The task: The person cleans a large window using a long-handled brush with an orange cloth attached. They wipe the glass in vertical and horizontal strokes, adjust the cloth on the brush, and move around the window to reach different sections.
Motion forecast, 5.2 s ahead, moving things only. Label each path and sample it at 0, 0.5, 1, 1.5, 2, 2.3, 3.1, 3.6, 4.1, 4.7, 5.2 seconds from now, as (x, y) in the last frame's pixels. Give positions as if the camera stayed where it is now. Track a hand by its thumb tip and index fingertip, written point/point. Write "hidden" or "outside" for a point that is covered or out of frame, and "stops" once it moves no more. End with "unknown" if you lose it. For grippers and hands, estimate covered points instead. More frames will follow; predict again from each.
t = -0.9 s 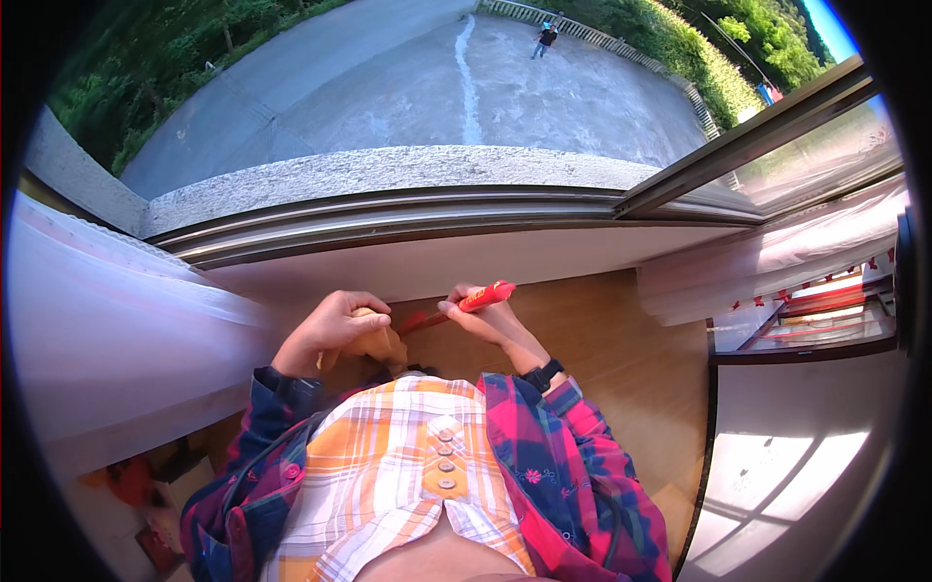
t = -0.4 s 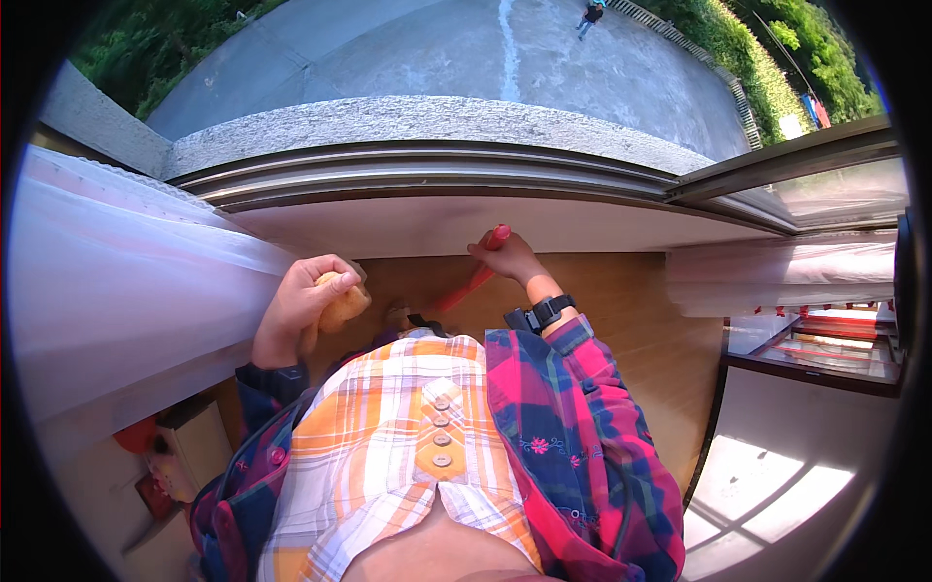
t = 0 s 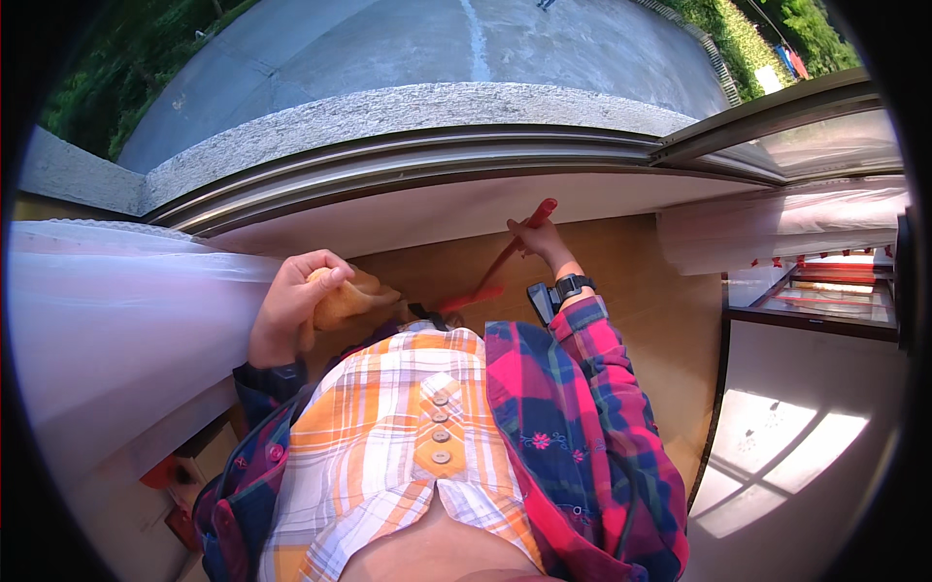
red long-handled brush: (497, 265) (741, 288) stops
orange cloth: (347, 300) (391, 305) (603, 309) (662, 362) (655, 358) (710, 323) (595, 194) (720, 207) (656, 188) (747, 198) (719, 200)
brown-framed sliding window pane: (813, 143) (813, 143) (813, 143) (806, 199) (788, 173) (774, 162) (724, 140) (703, 127) (695, 103) (698, 89) (692, 76)
left hand: (344, 271)/(350, 278) (398, 276)/(403, 279) (652, 305)/(648, 260) (745, 133)/(728, 78) (718, 119)/(692, 71) (693, 119)/(678, 73) (584, 101)/(561, 74) (572, 84)/(550, 65) (512, 71)/(480, 47) (446, 66)/(368, 30) (319, 101)/(257, 135)
right hand: (508, 221)/(517, 234) (507, 254)/(521, 237) (575, 318)/(568, 296) (661, 372)/(663, 355) (659, 373)/(660, 353) (724, 352)/(724, 320) (580, 208)/(582, 189) (737, 201)/(751, 189) (636, 195)/(637, 178) (746, 193)/(758, 187) (718, 198)/(724, 188)

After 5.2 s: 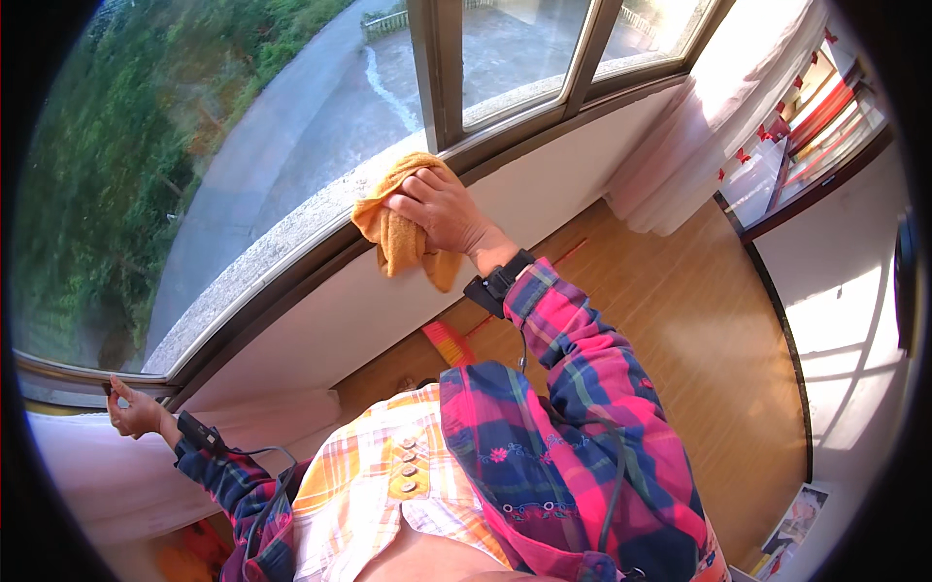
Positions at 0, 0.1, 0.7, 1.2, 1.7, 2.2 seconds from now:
orange cloth: (402, 218) (411, 212) (534, 144) (496, 166) outside (541, 136)
left hand: (114, 375)/(114, 389) (110, 376)/(113, 395) (112, 391)/(114, 403) (208, 318)/(169, 340) (212, 325)/(167, 347) (212, 325)/(166, 348)
right hand: (403, 216)/(392, 201) (424, 204)/(416, 187) (527, 135)/(549, 116) (508, 134)/(533, 110) outside (524, 140)/(554, 107)

